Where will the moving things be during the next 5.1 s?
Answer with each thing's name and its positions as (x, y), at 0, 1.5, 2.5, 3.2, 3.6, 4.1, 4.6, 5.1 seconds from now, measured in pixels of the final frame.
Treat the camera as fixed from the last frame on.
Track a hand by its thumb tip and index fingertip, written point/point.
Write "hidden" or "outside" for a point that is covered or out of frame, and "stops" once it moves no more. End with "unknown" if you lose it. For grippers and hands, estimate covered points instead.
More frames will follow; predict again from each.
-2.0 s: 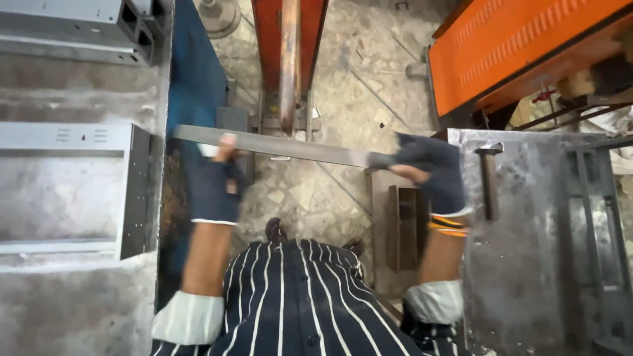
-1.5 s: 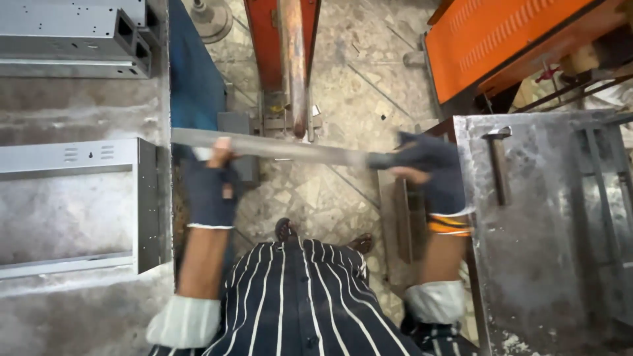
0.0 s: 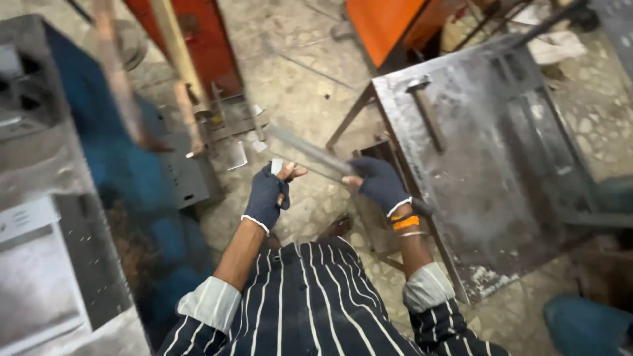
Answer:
flat metal file with black handle: (341, 166) (415, 131) stops
gray rectangular sheet-metal frame: (40, 277) outside (152, 270) (312, 221) (310, 209) (268, 195) (242, 201) (245, 197)
small gray metal plate: (277, 166) hidden hidden hidden (288, 228) (253, 217) (213, 186) (174, 155)
left hand: (290, 163)/(292, 170) (95, 257)/(94, 270) (264, 206)/(259, 203) (300, 216)/(308, 223) (300, 222)/(311, 235) (265, 217)/(279, 225) (269, 225)/(278, 235) (174, 165)/(180, 165)
right hand: (345, 182)/(351, 165) (256, 189)/(250, 175) (272, 191)/(265, 188) (309, 193)/(291, 187) (292, 186)/(275, 182) (251, 158)/(242, 156) (231, 212)/(223, 145) (241, 202)/(236, 142)

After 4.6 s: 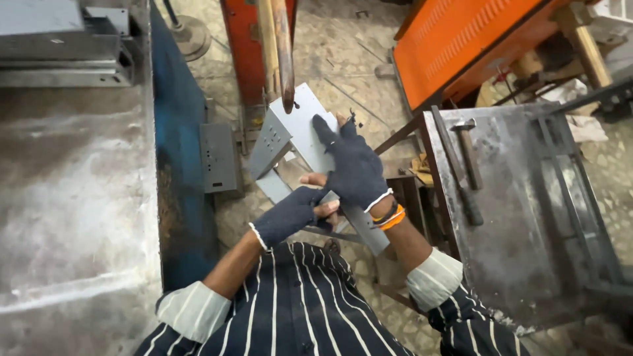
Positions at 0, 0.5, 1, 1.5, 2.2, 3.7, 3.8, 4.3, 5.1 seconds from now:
gray rectangular sheet-metal frame: (316, 173) (313, 173) (319, 171) (320, 174) (321, 174) (319, 168) (320, 170) (320, 173) (334, 172)
small gray metal plate: (288, 155) (259, 120) (268, 113) (275, 111) (278, 114) (277, 109) (282, 111) (273, 115) (266, 121)
left hand: (336, 201)/(336, 215) (258, 129)/(260, 132) (269, 117)/(272, 108) (276, 116)/(280, 106) (297, 119)/(290, 103) (296, 111)/(276, 75) (295, 114)/(279, 83) (287, 113)/(294, 98) (280, 116)/(282, 104)
right hand: (303, 181)/(317, 117) (313, 175)/(327, 118) (311, 174)/(325, 118) (313, 176)/(325, 119) (316, 178)/(327, 119) (322, 178)/(328, 117) stops

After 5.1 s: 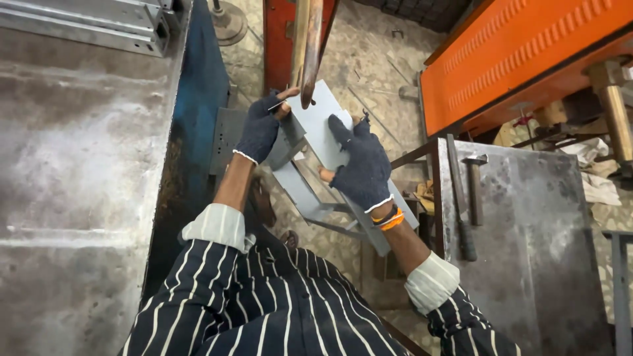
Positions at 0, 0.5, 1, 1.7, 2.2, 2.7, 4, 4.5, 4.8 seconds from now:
gray rectangular sheet-metal frame: (334, 170) (338, 176) (339, 177) (342, 180) (347, 181) (346, 183) (340, 167) (344, 165) (346, 165)
small gray metal plate: (277, 105) (276, 111) (277, 117) (283, 118) hidden hidden hidden hidden hidden
left hand: (292, 102)/(297, 91) (294, 108)/(297, 97) (294, 111)/(300, 105) (303, 141)/(290, 89) (318, 152)/(298, 110) (317, 155)/(301, 111) (318, 136)/(294, 96) (314, 143)/(292, 101) (314, 138)/(293, 95)
right hand: (321, 173)/(332, 119) (320, 179)/(331, 124) (318, 186)/(330, 129) (322, 189)/(335, 133) (322, 188)/(340, 135) (325, 191)/(340, 136) (320, 173)/(333, 119) (319, 167)/(333, 117) (323, 171)/(334, 117)

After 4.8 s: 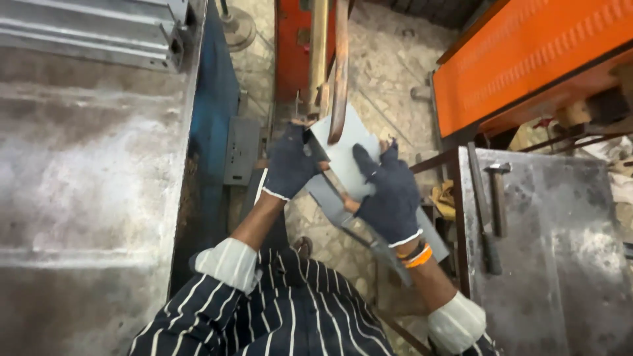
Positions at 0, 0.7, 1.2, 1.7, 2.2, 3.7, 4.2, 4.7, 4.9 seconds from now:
gray rectangular sheet-metal frame: (368, 193) (376, 189) (376, 198) (360, 209) (358, 210) (376, 185) (360, 210) stops
left hand: (332, 163)/(311, 121) (338, 168)/(309, 134) (337, 175)/(317, 136) (332, 176)/(320, 136) (331, 174)/(323, 135) (339, 169)/(314, 140) (330, 172)/(315, 134) stops
right hand: (345, 202)/(355, 148) (361, 200)/(360, 147) (356, 211)/(362, 159) (341, 215)/(362, 168) (333, 213)/(359, 168) (357, 193)/(360, 146) (338, 212)/(356, 167) stops

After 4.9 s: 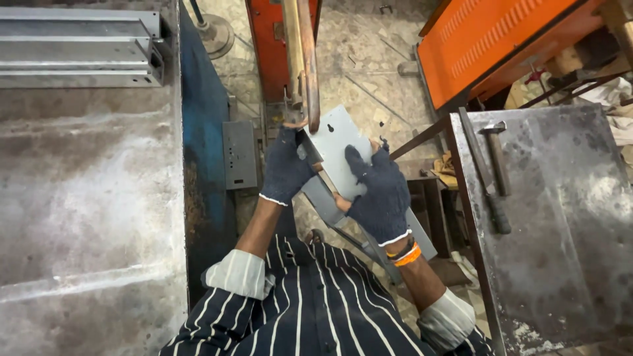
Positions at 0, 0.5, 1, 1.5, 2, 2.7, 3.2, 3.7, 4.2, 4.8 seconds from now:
gray rectangular sheet-metal frame: (360, 192) (356, 191) (356, 196) (347, 206) (363, 233) (361, 237) (386, 240) (298, 218) (288, 217) (280, 229)
small gray metal plate: hidden hidden hidden hidden (299, 151) (276, 165) (317, 167) (376, 190) (329, 175) (356, 213)
left hand: (325, 161)/(306, 122) (326, 161)/(307, 122) (325, 156)/(305, 126) (318, 164)/(309, 128) (304, 188)/(307, 161) (274, 181)/(283, 185) (308, 182)/(309, 191) (356, 215)/(362, 203) (309, 208)/(307, 188) (341, 233)/(343, 214)
right hand: (336, 200)/(349, 150) (336, 196)/(347, 149) (332, 200)/(348, 154) (321, 197)/(369, 150) (332, 229)/(371, 184) (394, 281)/(451, 213) (481, 282)/(514, 214) (370, 261)/(379, 219) (349, 246)/(358, 226) (325, 242)/(321, 232)

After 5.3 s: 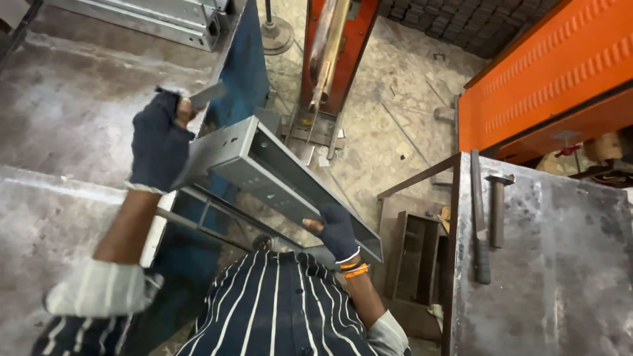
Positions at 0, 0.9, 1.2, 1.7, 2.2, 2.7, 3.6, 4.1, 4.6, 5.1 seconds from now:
hammer: (498, 208) (498, 208) (498, 208) (498, 208) (498, 208) (498, 208) (498, 208) (498, 208) (496, 204) (452, 211)
gray rectangular sheet-metal frame: (267, 198) (232, 229) (227, 206) (234, 162) (246, 156) (276, 184) (343, 179) (350, 177) (362, 186) (361, 177)
small gray metal plate: (206, 97) (251, 161) (239, 141) (247, 99) (244, 98) (297, 130) (372, 133) (369, 127) (374, 130) (372, 122)
left hand: (182, 98)/(183, 104) (236, 161)/(240, 182) (224, 142)/(229, 164) (233, 102)/(236, 124) (231, 99)/(235, 118) (284, 129)/(280, 148) (359, 129)/(355, 142) (355, 123)/(352, 139) (363, 128)/(361, 144) (360, 121)/(359, 138)
right hand: (305, 222)/(322, 221) (295, 228)/(315, 186) (279, 206)/(314, 153) (274, 159)/(321, 110) (279, 153)/(310, 103) (324, 184)/(342, 151) (387, 187)/(417, 162) (463, 226)/(478, 228) (480, 219)/(491, 220) (460, 193)/(443, 193)

